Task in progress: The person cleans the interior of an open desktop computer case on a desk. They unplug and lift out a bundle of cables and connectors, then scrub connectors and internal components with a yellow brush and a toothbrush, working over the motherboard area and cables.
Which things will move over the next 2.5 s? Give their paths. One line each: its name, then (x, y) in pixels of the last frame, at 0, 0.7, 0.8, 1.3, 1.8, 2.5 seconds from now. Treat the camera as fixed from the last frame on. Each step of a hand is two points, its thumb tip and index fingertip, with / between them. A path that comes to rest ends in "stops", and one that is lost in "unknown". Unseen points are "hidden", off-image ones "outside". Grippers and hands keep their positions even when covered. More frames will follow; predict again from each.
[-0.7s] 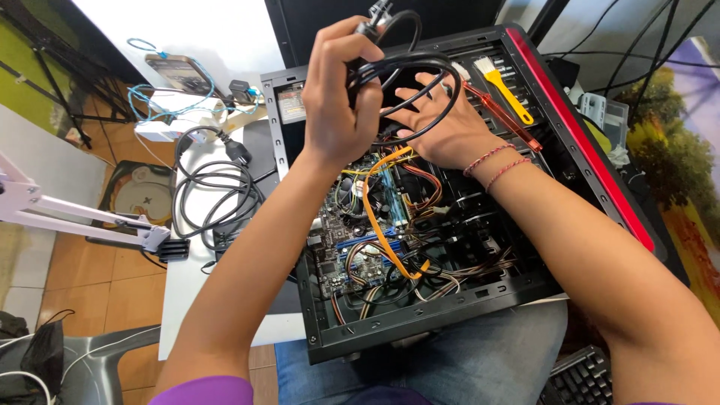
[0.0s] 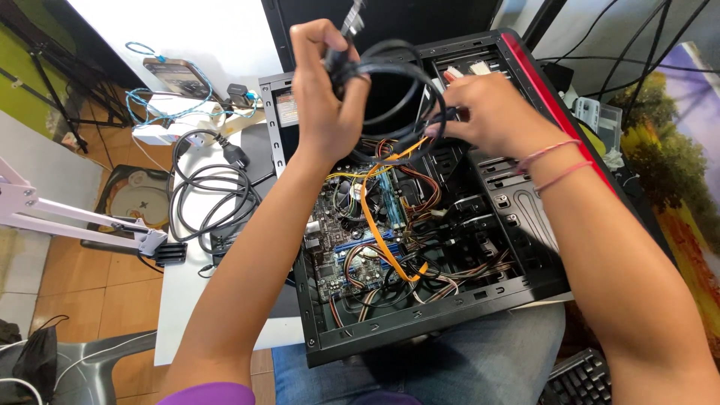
coiled black HDMI cable: (394, 96) (403, 124) (408, 135) (422, 159) (434, 158) (436, 147)
left hand: (356, 66)/(337, 49) (368, 99)/(343, 56) (376, 113)/(351, 69) (407, 155)/(378, 98) (449, 141)/(443, 123) (459, 148)/(492, 130)
right hand: (431, 135)/(433, 118) (455, 83)/(460, 102) (452, 91)/(461, 111) (440, 114)/(465, 132) (450, 94)/(459, 101) (471, 66)/(481, 76)

